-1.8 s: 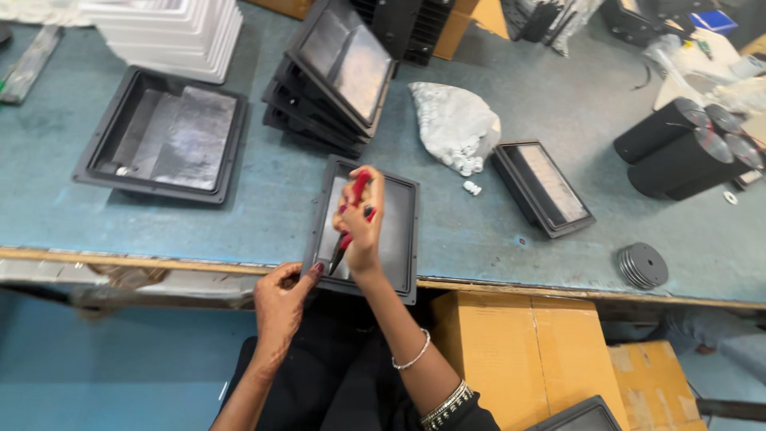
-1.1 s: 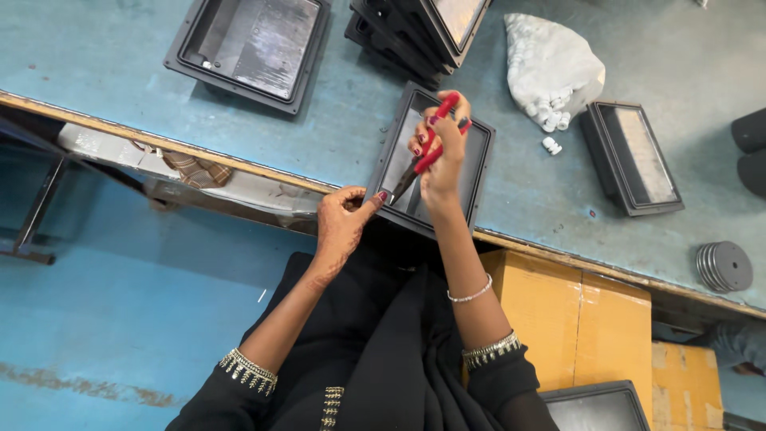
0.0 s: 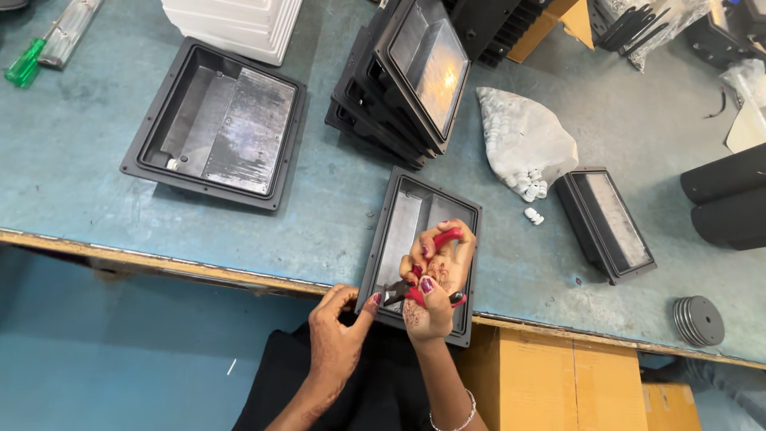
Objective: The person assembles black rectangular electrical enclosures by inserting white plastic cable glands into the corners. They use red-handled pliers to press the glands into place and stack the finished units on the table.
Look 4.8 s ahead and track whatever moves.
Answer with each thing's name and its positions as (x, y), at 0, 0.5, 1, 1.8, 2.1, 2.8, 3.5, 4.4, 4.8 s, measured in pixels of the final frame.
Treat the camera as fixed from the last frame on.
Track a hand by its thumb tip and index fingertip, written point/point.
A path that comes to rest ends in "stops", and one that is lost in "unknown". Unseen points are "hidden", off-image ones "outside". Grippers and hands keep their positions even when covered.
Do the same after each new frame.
red-handled pliers: (419, 281) (413, 269) (412, 279) (421, 313) (423, 314) (419, 301) (420, 296) (426, 274) (428, 278)
black rectangular enclosure: (419, 249) (418, 254) (421, 265) (423, 269) (423, 269) (432, 268) (429, 268) (429, 281) (429, 281)
left hand: (375, 298)/(362, 298) (374, 298)/(363, 299) (374, 301)/(364, 301) (371, 299)/(353, 300) (369, 300)/(357, 300) (372, 304)/(361, 314) (374, 301)/(363, 308) (427, 266)/(422, 248) (429, 266)/(424, 248)
right hand: (424, 286)/(444, 229) (431, 248)/(434, 207) (432, 255)/(437, 212) (417, 327)/(459, 261) (423, 321)/(458, 256) (416, 295)/(429, 264) (420, 295)/(439, 246) (418, 296)/(466, 215) (419, 301)/(470, 217)

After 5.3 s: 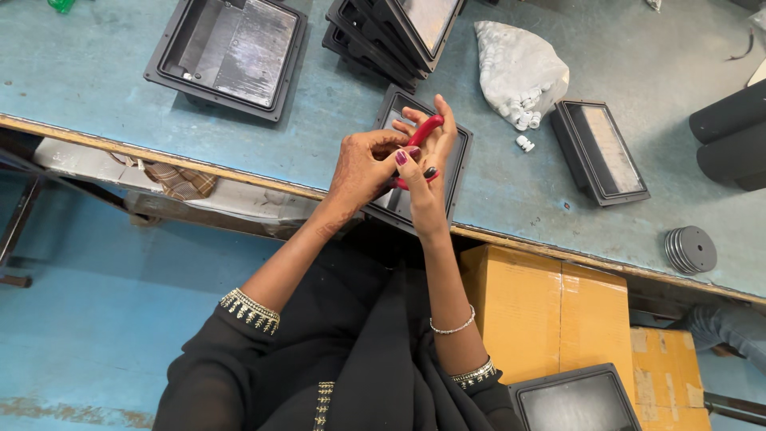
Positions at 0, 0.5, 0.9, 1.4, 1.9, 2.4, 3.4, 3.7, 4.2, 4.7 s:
red-handled pliers: (412, 159) (411, 160) (411, 161) (407, 174) (401, 174) (401, 168) (401, 156) (463, 169) (560, 215) (526, 182)
black rectangular enclosure: (413, 163) (413, 163) (413, 163) (413, 163) (404, 157) (398, 155) (400, 157) (410, 162) (411, 166) (416, 162)
left hand: (413, 151)/(411, 141) (411, 152)/(412, 142) (409, 151)/(410, 142) (384, 143)/(379, 137) (363, 188)/(346, 190) (362, 190)/(347, 198) (362, 191)/(349, 192) (357, 190)/(354, 186) (347, 198)/(357, 189) (349, 199)/(360, 192)
right hand: (403, 158)/(441, 99) (403, 157)/(439, 102) (404, 156)/(436, 104) (407, 162)/(435, 120) (396, 167)/(429, 116) (403, 142)/(427, 102) (413, 110)/(422, 87) (498, 144)/(505, 135) (598, 226)/(598, 228) (550, 200)/(564, 194)

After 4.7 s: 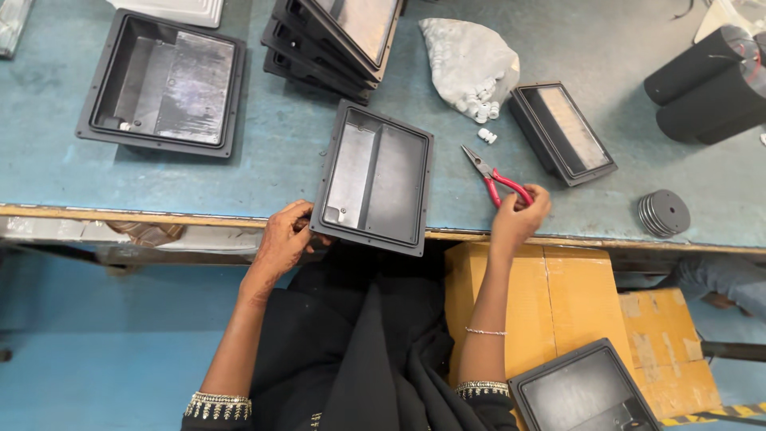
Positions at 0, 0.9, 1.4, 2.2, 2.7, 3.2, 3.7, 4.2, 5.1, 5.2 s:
black rectangular enclosure: (376, 177) (375, 181) (370, 182) (168, 59) (163, 68) (190, 69) stops
nested stack of black enclosures: (352, 24) (352, 24) (352, 24) (352, 24) (352, 24) (352, 24) (352, 24) outside outside (622, 7)
left hand: (313, 223)/(324, 214) (302, 205)/(309, 209) (335, 176)/(316, 173) (108, 67)/(92, 71) (104, 59)/(80, 63) (132, 104)/(105, 96) (263, 24)/(247, 11) outside (427, 91)/(434, 95) (434, 98)/(440, 106)
right hand: (517, 194)/(530, 187) (420, 176)/(432, 165) (421, 174)/(424, 169) (431, 178)/(428, 175) (427, 176)/(425, 175) (425, 179)/(424, 178) (398, 85)/(394, 88) (389, 13)/(391, 30) (590, 53)/(582, 54) (619, 45)/(626, 46)

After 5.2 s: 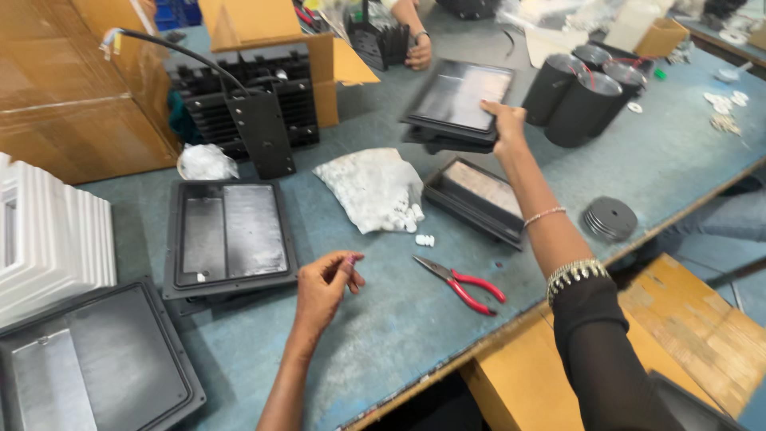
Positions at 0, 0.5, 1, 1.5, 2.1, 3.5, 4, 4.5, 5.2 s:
nested stack of black enclosures: (462, 103) (456, 90) (421, 68) stops
black rectangular enclosure: (479, 198) (479, 198) (479, 198) (491, 193) (487, 223) (347, 361) (369, 348) stops
left hand: (352, 259)/(362, 258) (360, 255)/(368, 258) (356, 258)/(363, 260) (343, 257)/(342, 256) (340, 260)/(352, 264) (310, 303)/(336, 272) (336, 311)/(342, 262) (333, 289)/(335, 267) (332, 287)/(332, 269)
right hand: (479, 101)/(484, 95) (474, 99)/(501, 114) (432, 100)/(432, 103) (498, 210)/(497, 189) (519, 205)/(518, 215) (430, 363)/(414, 358) (432, 343)/(419, 341) (414, 206)/(405, 199) (394, 201)/(406, 190)

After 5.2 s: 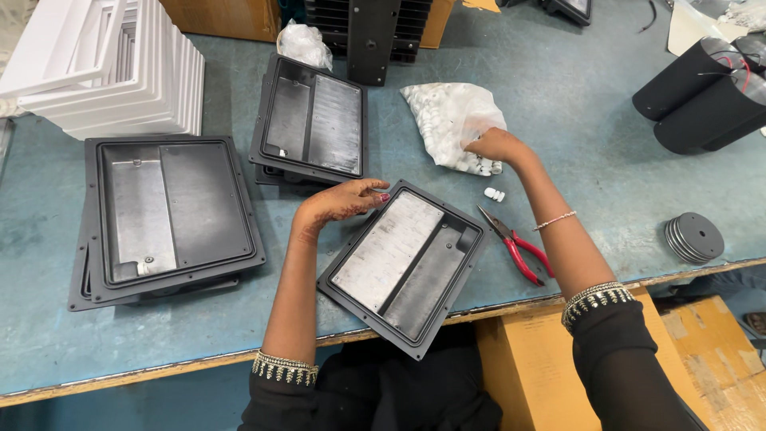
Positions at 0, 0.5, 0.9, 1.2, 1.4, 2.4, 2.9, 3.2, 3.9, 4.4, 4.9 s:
left hand: (385, 201)/(386, 187) (386, 201)/(386, 187) (387, 201)/(386, 186) (387, 202)/(387, 189) (388, 201)/(387, 188) (426, 216)/(435, 202) (430, 215)/(432, 204) (430, 217)/(432, 207) (428, 214)/(430, 205) (427, 204)/(427, 203) (425, 202)/(424, 203)
right hand: (462, 148)/(476, 142) (461, 151)/(462, 131) (456, 151)/(472, 148) (457, 146)/(467, 129) (466, 143)/(469, 133) (453, 215)/(442, 208) (443, 227)/(458, 194) (443, 213)/(444, 202) (449, 215)/(453, 195) (439, 213)/(443, 197) (440, 205)/(435, 197)

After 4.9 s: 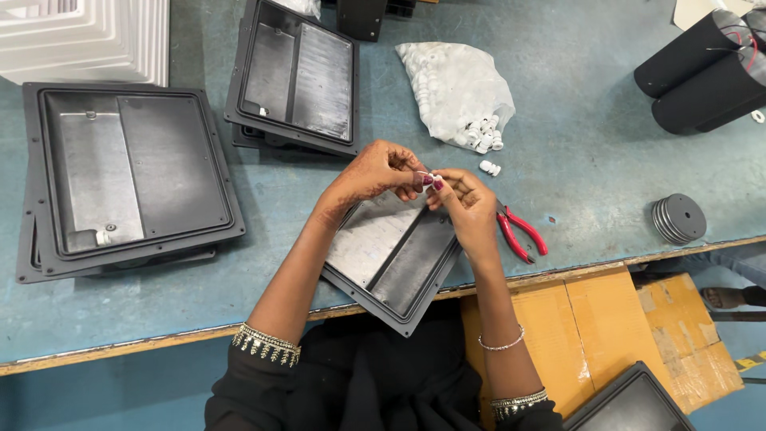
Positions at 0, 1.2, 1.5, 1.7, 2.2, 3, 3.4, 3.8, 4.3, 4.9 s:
black rectangular enclosure: (389, 251) (398, 249) (400, 257) (395, 256) (384, 287) (354, 282) (354, 282) (354, 282) (346, 276) (350, 269)
white plastic cable gland: (429, 180) (410, 174) (374, 183) (347, 218) (316, 249) (367, 195) (401, 202) (401, 206) (457, 248) hidden
white plastic lock nut: (438, 180) (492, 219) (485, 224) (477, 221) (453, 237) (450, 224) stops
left hand: (424, 178)/(422, 179) (402, 170)/(407, 172) (382, 188)/(378, 184) (349, 225)/(341, 212) (323, 252)/(312, 244) (365, 206)/(365, 192) (392, 201)/(401, 196) (388, 199)/(404, 197) (388, 217)/(392, 196) (390, 226)/(401, 208)
right hand: (440, 183)/(434, 174) (488, 218)/(485, 203) (481, 222)/(479, 205) (471, 218)/(467, 202) (452, 234)/(444, 218) (447, 221)/(450, 215) (462, 213)/(468, 202) (396, 216)/(394, 194) (460, 256)/(458, 239) (434, 243)/(431, 232)

